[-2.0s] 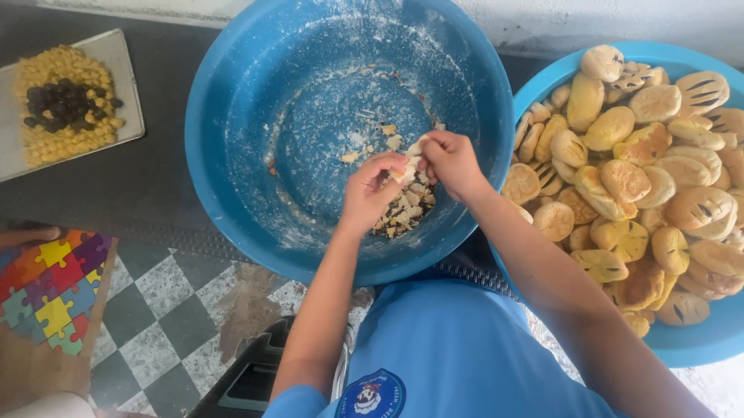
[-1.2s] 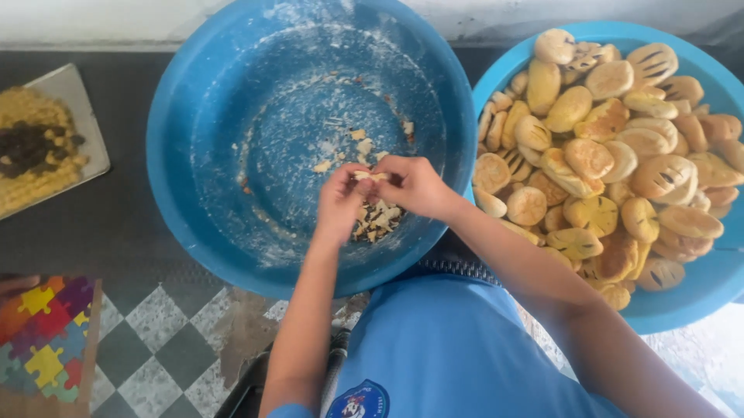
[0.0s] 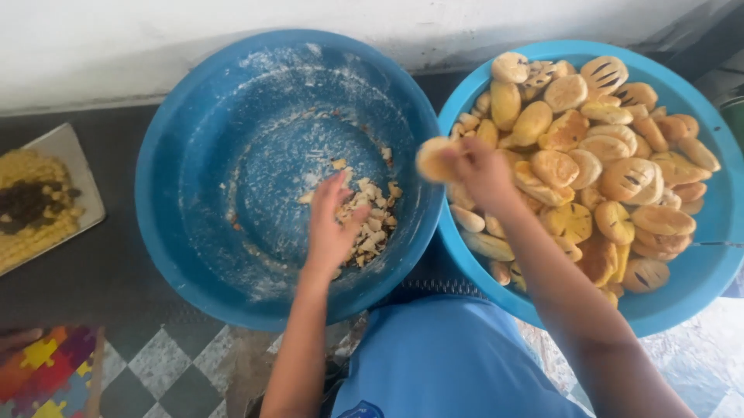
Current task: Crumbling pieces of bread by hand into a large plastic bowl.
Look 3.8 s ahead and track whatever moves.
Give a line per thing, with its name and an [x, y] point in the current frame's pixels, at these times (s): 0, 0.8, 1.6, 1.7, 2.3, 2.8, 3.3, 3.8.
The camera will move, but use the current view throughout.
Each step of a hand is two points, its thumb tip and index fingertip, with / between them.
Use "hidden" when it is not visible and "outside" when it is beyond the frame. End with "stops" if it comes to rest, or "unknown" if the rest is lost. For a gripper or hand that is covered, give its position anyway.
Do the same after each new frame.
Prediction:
bun with yellow filling: [437, 159] [359, 216] [342, 200] [345, 199] [333, 209] [328, 203] [324, 195] [326, 208]
left hand: [368, 203]/[344, 169] [372, 224]/[358, 197] [361, 208]/[339, 182] [364, 207]/[348, 186] [338, 193]/[342, 197] [343, 194]/[341, 194] [340, 203]/[329, 184] [328, 198]/[331, 186]
right hand: [451, 158]/[453, 152] [358, 208]/[354, 200] [359, 198]/[354, 188] [361, 198]/[354, 191] [345, 217]/[337, 195] [352, 182]/[351, 192] [360, 187]/[354, 187] [336, 216]/[331, 189]

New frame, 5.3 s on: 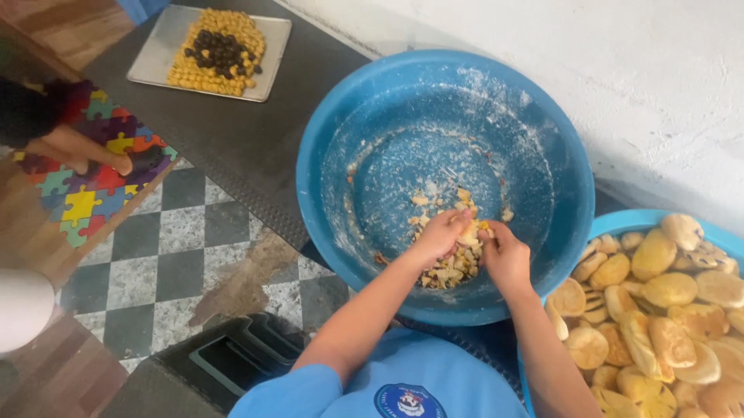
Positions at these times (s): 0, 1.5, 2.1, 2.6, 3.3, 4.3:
bun with yellow filling: [471, 231] [475, 236] [493, 230] [474, 232] [468, 244] [471, 229]
left hand: [470, 211]/[469, 218] [477, 230]/[475, 233] [488, 231]/[490, 224] [487, 232]/[481, 225] [481, 233]/[480, 240] [473, 219]/[466, 229]
right hand: [478, 232]/[480, 228] [470, 248]/[473, 244] [498, 231]/[497, 239] [481, 236]/[481, 236] [471, 249]/[473, 255] [478, 241]/[472, 233]

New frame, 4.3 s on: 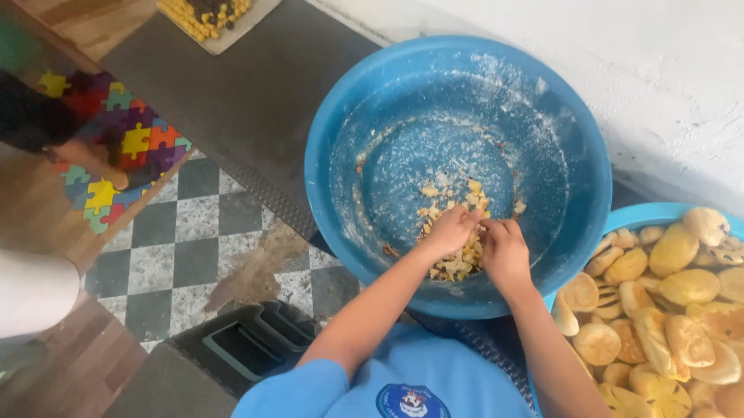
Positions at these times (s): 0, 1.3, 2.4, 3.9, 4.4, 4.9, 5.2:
pale bun with purple filling: [706, 225] [706, 225] [720, 215] [489, 209] [508, 211] [482, 227] [461, 234]
left hand: [482, 211]/[475, 222] [502, 212]/[499, 225] [478, 218]/[479, 208] [473, 220]/[481, 176] [504, 230]/[515, 212] [469, 213]/[476, 209] [466, 214]/[461, 229]
right hand: [487, 234]/[481, 225] [502, 233]/[501, 232] [703, 215]/[723, 229] [502, 211]/[503, 214] [505, 215]/[512, 220] [473, 213]/[475, 217] [464, 227]/[469, 224]

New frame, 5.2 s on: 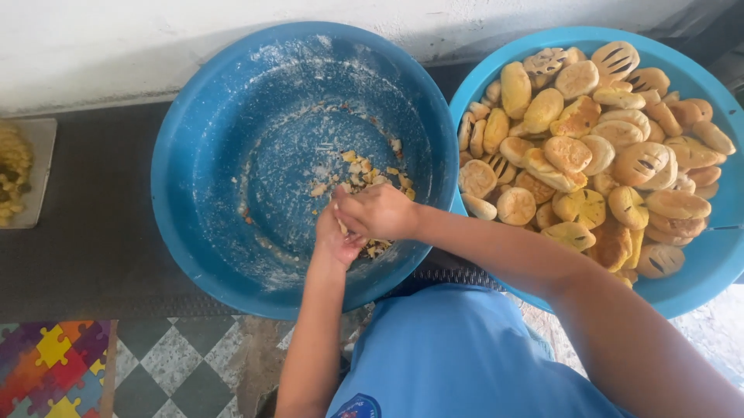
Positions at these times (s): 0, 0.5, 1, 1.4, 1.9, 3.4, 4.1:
pale bun with purple filling: [345, 222] [342, 186] [347, 214] [342, 183] [341, 185] [348, 205] [357, 196]
left hand: [345, 197]/[350, 212] [355, 181]/[341, 171] [333, 183]/[353, 198] [345, 196]/[333, 190] [354, 185]/[349, 199] [349, 211]/[338, 189] [357, 200]/[359, 195]
right hand: [343, 214]/[346, 208] [356, 167]/[345, 171] [339, 171]/[343, 165] [365, 186]/[365, 172] [361, 178]/[357, 171] [358, 224]/[346, 204] [372, 192]/[366, 195]

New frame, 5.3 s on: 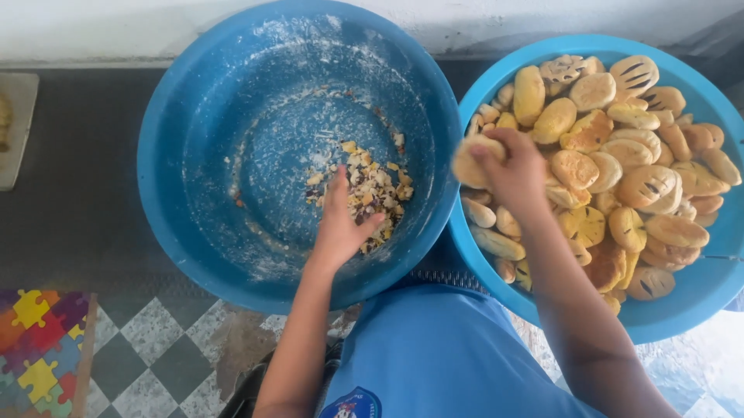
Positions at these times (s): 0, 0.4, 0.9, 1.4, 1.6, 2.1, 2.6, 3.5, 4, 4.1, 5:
round flat golden bun: [475, 160] [365, 174] [357, 211] [346, 194] [354, 186] [359, 183] [342, 185] [339, 181] [335, 177] [337, 185] [333, 179]
left hand: [385, 215]/[342, 166] [399, 193]/[362, 170] [362, 247]/[362, 236] [345, 214]/[344, 206] [355, 203]/[355, 211] [383, 200]/[357, 163] [348, 178]/[343, 169] [333, 172]/[330, 170] [330, 172]/[326, 161] [333, 179]/[329, 162] [334, 174]/[339, 171]
right hand: [470, 152]/[482, 137] [345, 173]/[358, 167] [351, 178]/[368, 198] [337, 200]/[345, 191] [351, 193]/[351, 183] [376, 173]/[360, 170] [352, 191]/[343, 170] [357, 176]/[356, 176] [367, 186]/[342, 173] [360, 194]/[339, 162] [374, 187]/[343, 162]

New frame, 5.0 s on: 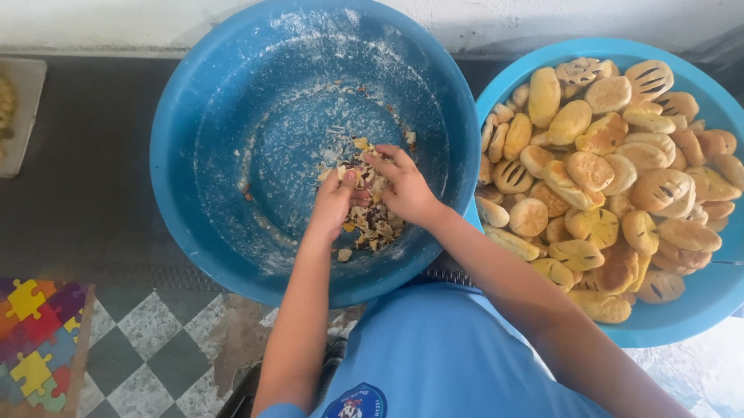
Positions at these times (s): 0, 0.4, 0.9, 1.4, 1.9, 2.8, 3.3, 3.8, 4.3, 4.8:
golden bun with slits: hidden hidden hidden [486, 167] [488, 165] [440, 151] [383, 194] [359, 195] [382, 176] [364, 180]
left hand: [354, 168]/[358, 166] [370, 176]/[368, 179] [359, 199]/[365, 182] [370, 187]/[365, 176] [376, 189]/[378, 180] [426, 206]/[388, 141] [399, 210]/[387, 203] [376, 207]/[348, 185] [392, 194]/[361, 156] [378, 187]/[363, 159]
right hand: [393, 183]/[364, 156] [368, 191]/[380, 194] [416, 177]/[394, 154] [488, 149]/[485, 130] [495, 142]/[484, 130] [457, 138]/[453, 123] [368, 177]/[378, 180] [378, 145]/[384, 145] [389, 150]/[378, 153] [365, 159]/[366, 182]

